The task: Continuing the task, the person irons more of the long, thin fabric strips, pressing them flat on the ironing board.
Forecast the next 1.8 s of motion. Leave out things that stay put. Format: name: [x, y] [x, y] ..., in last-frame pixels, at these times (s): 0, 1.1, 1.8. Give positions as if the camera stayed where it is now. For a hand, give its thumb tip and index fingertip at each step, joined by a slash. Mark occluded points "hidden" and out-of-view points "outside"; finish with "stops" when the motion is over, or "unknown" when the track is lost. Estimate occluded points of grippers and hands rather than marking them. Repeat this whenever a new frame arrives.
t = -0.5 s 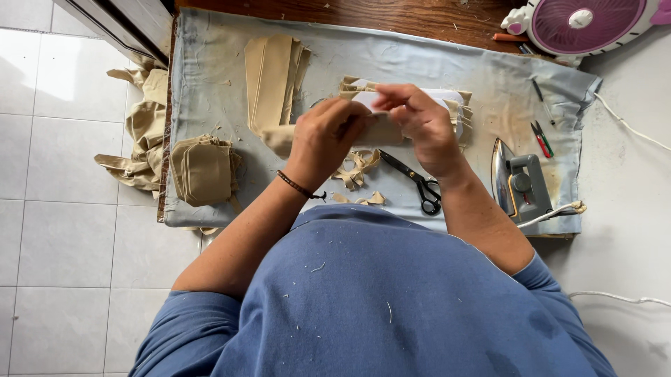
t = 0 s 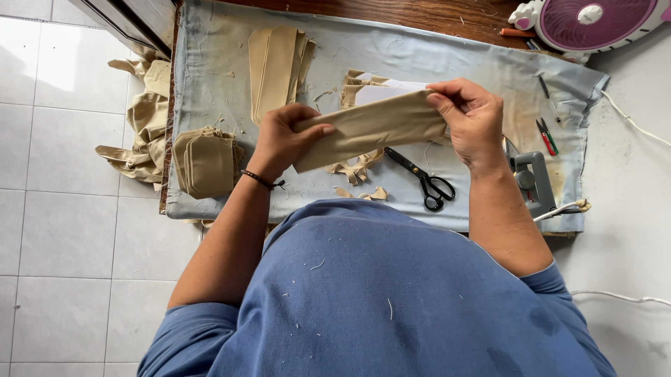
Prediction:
long beige fabric strip: [369, 127] [366, 144] [337, 126]
left hand: [332, 129]/[321, 119] [353, 133]/[363, 123] [270, 113]/[270, 110]
right hand: [429, 92]/[431, 88] [379, 126]/[384, 101] [402, 118]/[407, 114]

